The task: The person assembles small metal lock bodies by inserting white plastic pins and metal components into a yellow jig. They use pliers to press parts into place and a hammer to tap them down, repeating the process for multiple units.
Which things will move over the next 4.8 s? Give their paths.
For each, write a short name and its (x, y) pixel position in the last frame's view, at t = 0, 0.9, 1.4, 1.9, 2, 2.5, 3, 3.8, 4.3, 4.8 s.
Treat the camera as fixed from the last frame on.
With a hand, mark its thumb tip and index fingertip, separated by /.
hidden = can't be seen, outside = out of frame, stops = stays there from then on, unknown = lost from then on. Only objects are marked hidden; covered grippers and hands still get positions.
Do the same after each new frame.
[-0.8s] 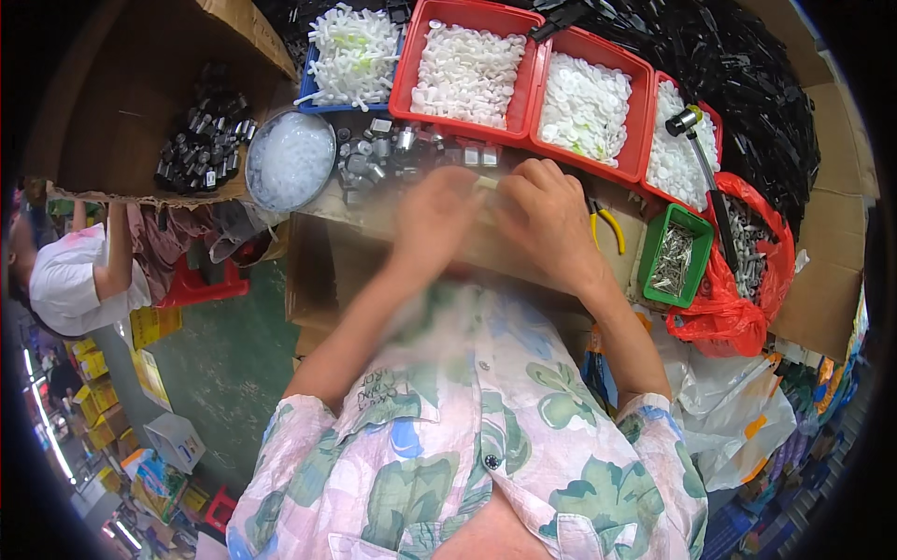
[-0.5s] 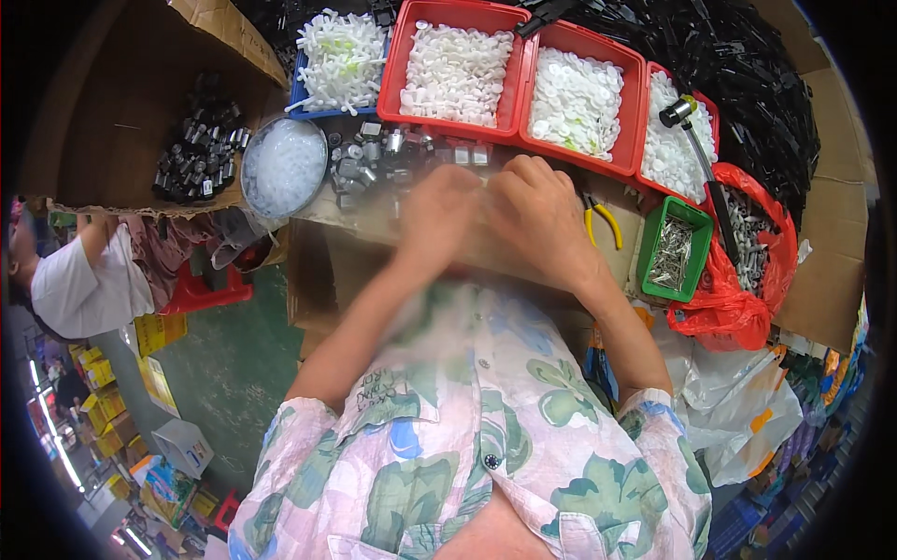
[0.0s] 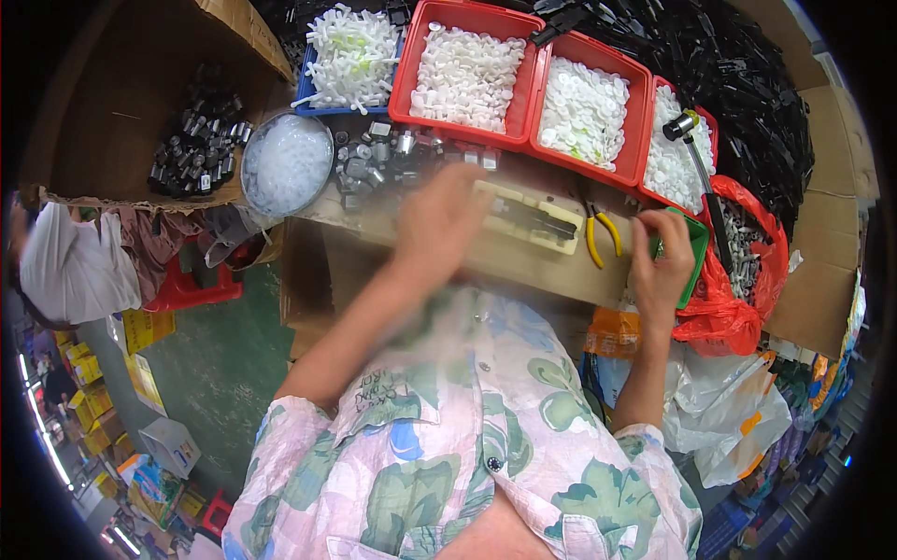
small white plastic piece: hidden hidden hidden hidden (492, 45) (543, 180) (551, 210) (514, 210) (497, 204) (499, 207)
small metal pin: hidden hidden hidden hidden (643, 214) (555, 190) (559, 210) hidden hidden hidden
left hand: (486, 191)/(480, 176) (473, 74)/(478, 59) (481, 58)/(482, 47) (481, 50)/(476, 42) (489, 50)/(481, 47) (535, 168)/(538, 168) (545, 211)/(541, 200) (504, 224)/(509, 192) (486, 237)/(504, 216) (488, 239)/(503, 217)
right hand: (635, 227)/(641, 219) (665, 244)/(669, 238) (671, 250)/(673, 244) (665, 236)/(669, 234) (650, 227)/(654, 224) (565, 204)/(569, 205) (565, 220)/(568, 221) (529, 215)/(533, 206) stops

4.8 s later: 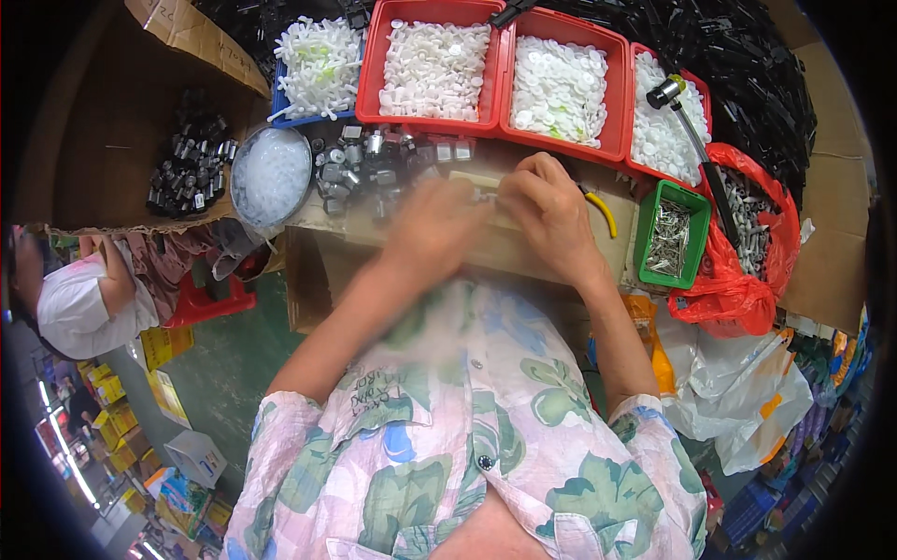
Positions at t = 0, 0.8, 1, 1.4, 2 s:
left hand: (474, 230)/(485, 207) (476, 230)/(487, 207) (479, 229)/(488, 205) (486, 211)/(488, 193) (528, 85)/(523, 79)
right hand: (507, 200)/(510, 190) (506, 202)/(512, 196) (506, 200)/(511, 192) (636, 193)/(642, 186) (667, 223)/(670, 218)

